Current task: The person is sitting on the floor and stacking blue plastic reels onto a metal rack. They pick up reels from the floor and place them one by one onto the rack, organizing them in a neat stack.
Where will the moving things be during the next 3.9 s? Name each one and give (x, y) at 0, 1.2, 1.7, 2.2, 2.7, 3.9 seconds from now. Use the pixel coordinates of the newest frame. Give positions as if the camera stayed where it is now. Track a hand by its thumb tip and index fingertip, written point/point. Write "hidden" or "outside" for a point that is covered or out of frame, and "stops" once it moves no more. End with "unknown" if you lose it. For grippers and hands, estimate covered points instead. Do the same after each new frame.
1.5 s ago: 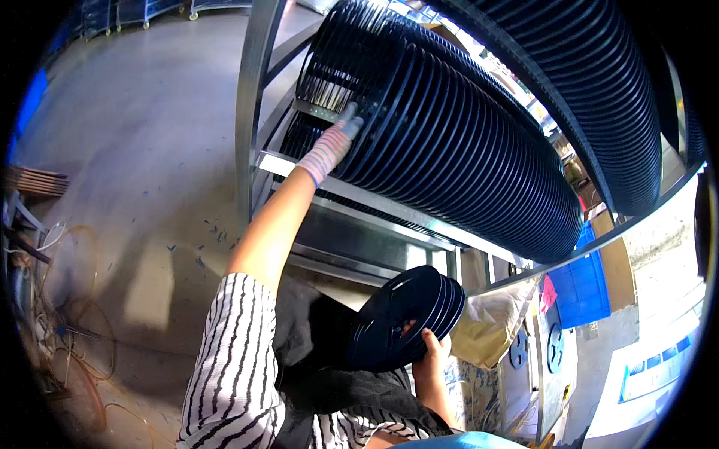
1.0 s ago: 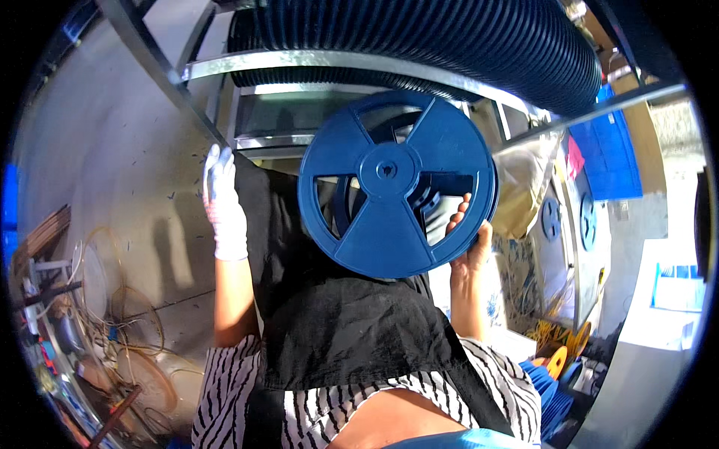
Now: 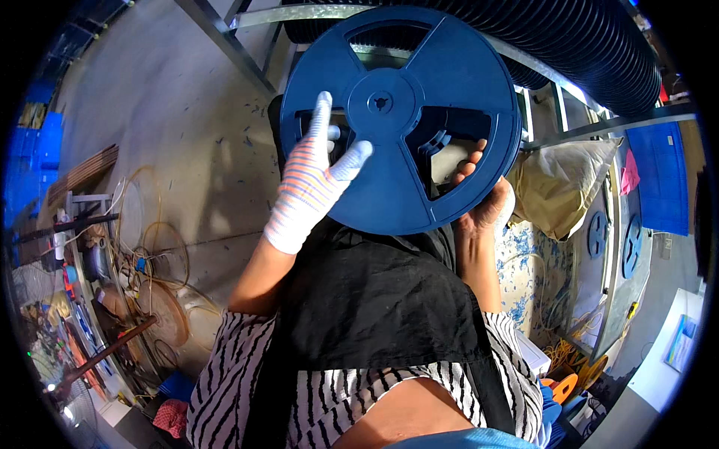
blue plastic reel: (395, 116) (383, 117) (228, 119) (192, 92) (173, 62) outside
blue plastic reel: hidden hidden (413, 144) (436, 158) (437, 169) (424, 147)
left hand: (365, 148)/(323, 102) (379, 142)/(325, 90) (227, 144)/(270, 87) (170, 120)/(231, 45) (168, 89)/(218, 32) outside
right hand: (499, 176)/(477, 139) (464, 178)/(448, 153) (442, 163)/(425, 142) (474, 151)/(455, 144) (488, 156)/(469, 154) (478, 147)/(460, 146)

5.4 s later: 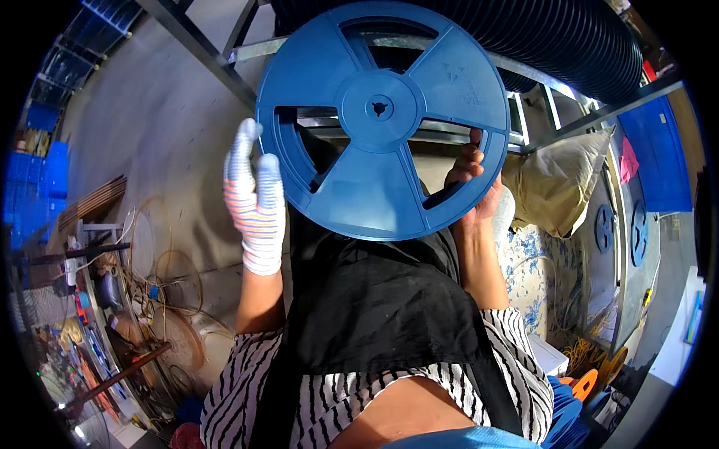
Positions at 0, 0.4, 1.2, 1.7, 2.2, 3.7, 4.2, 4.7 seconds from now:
blue plastic reel: (382, 118) (309, 130) (207, 106) (190, 107) outside outside outside outside
blue plastic reel: hidden (384, 121) (444, 157) (438, 160) (439, 151) (411, 146) stops
left hand: (270, 153)/(249, 123) (330, 159)/(319, 128) (196, 134)/(251, 92) (195, 139)/(236, 91) (256, 16)/outside outside outside outside
right hand: (505, 152)/(475, 131) (451, 184)/(403, 138) (483, 157)/(461, 146) (475, 157)/(454, 149) (471, 152)/(454, 146) (439, 145)/(425, 146) (438, 145)/(423, 145) (434, 147)/(421, 147)

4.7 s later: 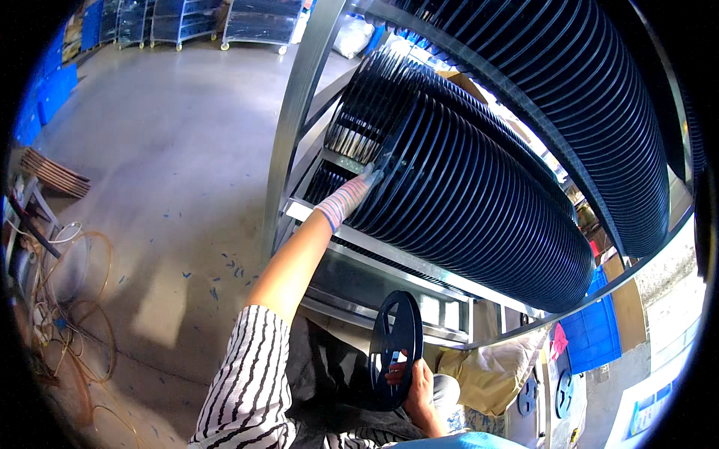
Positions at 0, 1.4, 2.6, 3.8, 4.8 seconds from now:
blue plastic reel: (395, 350) (393, 328) (302, 319) (315, 227) (363, 162)
left hand: (374, 171)/(375, 171) (312, 330)/(306, 301) (281, 344)/(332, 316) (328, 259)/(335, 228) (355, 170)/(364, 161)
right hand: (420, 359)/(404, 352) (468, 364)/(450, 352) (441, 375)/(411, 364) (428, 366)/(406, 361) (426, 412)/(431, 396)

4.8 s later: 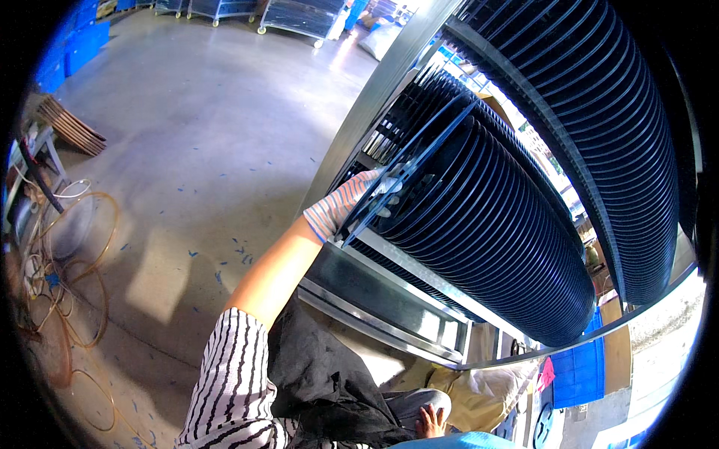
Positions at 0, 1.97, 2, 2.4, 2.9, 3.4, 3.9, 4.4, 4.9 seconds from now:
left hand: (399, 181)/(406, 173) (361, 361)/(374, 347) (361, 366)/(374, 354) (362, 362)/(369, 356) (367, 355)/(373, 352) (373, 359)/(380, 355) (381, 374)/(386, 368) (386, 375)/(390, 368) (384, 370)/(388, 361)
right hand: (413, 424)/(421, 410) (404, 446)/(420, 437) outside/(424, 443) outside unknown

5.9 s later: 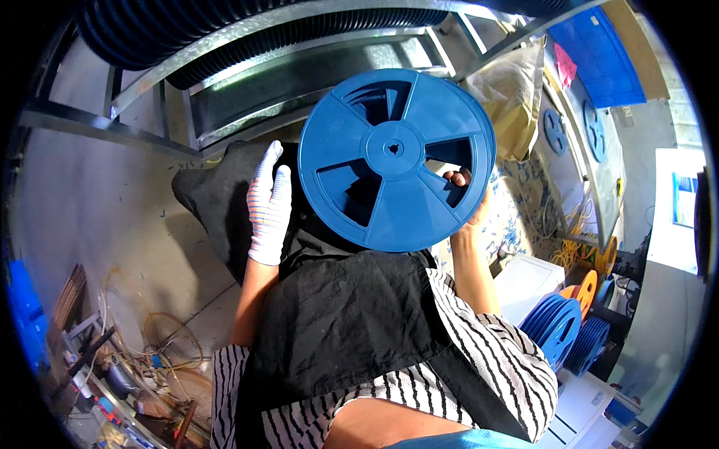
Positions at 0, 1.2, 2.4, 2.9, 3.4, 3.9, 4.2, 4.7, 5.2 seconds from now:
blue plastic reel: (394, 156) (359, 150) (175, 216) (118, 232) (84, 79) (102, 37) (114, 16) outside hidden
blue plastic reel: hidden hidden (370, 142) (385, 141) (405, 137) (395, 137) (393, 136) (386, 136) (381, 149)
stack of blue plastic reels: (401, 164) (376, 153) (385, 140) (396, 139) (421, 136) (412, 136) (411, 136) (404, 134) (400, 149)
left hand: (284, 167)/(276, 145) (369, 175)/(329, 135) (160, 254)/(195, 187) (124, 264)/(139, 194) (88, 104)/(101, 78) (89, 45)/(110, 33) (97, 25)/(127, 6) (120, 25)/(137, 18) (263, 161)/(256, 143)
right hand: (490, 179)/(476, 177) (429, 197)/(414, 185) (444, 179)/(427, 166) (455, 183)/(436, 168) (462, 162)/(445, 154) (448, 151)/(430, 146) (451, 153)/(433, 148) (457, 170)/(437, 164) (450, 194)/(434, 181)

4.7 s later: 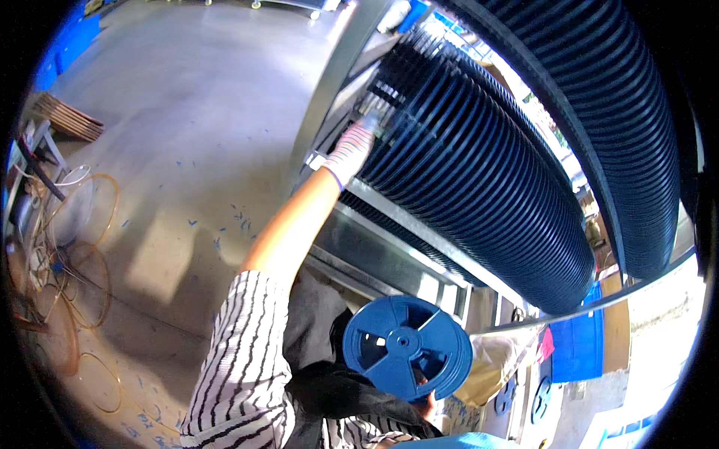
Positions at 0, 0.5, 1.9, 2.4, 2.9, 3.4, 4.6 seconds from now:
blue plastic reel: (403, 345) (391, 350) (369, 295) (323, 281) (303, 247) (274, 198) (395, 118)
left hand: (378, 114)/(376, 117) (346, 304)/(348, 288) (375, 322)/(385, 318) (314, 299)/(351, 289) (293, 277)/(337, 260) (294, 246)/(300, 203) (389, 122)/(396, 116)
right hand: (435, 391)/(423, 381) (418, 405)/(410, 391) (414, 410)/(407, 396) (420, 410)/(414, 395) (424, 407)/(418, 392) (423, 404)/(417, 390) (436, 374)/(424, 363)

